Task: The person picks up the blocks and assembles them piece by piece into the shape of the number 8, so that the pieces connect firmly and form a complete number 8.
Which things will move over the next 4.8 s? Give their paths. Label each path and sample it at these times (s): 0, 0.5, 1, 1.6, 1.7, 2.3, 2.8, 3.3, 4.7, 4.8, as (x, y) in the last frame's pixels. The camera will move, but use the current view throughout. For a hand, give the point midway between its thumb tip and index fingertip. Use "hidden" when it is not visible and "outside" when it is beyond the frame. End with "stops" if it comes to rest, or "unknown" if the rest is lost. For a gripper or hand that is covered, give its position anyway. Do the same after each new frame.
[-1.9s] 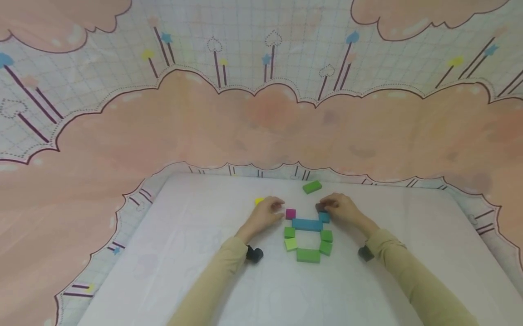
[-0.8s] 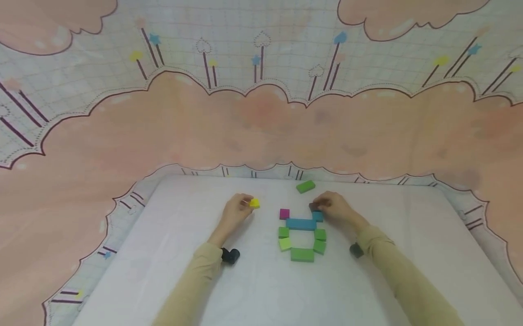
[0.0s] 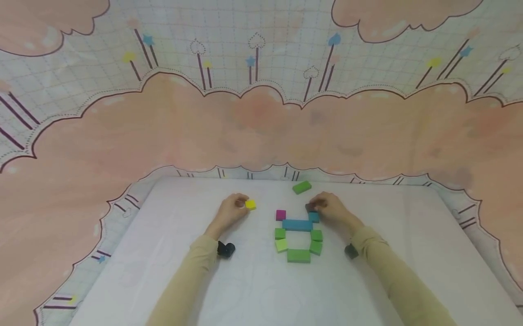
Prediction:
yellow cube block: (251, 205) (251, 205) (251, 205) (255, 204) (255, 204) (267, 200) (275, 199) (281, 201) (284, 205) (284, 205)
left hand: (243, 205) (243, 205) (244, 205) (247, 204) (248, 203) (260, 200) (268, 198) (274, 200) stops

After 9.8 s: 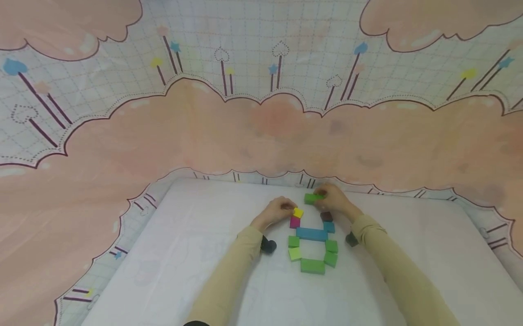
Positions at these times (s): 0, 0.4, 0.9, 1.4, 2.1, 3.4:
green rectangular block: (314, 198) (313, 201) (312, 204) (311, 208) stops

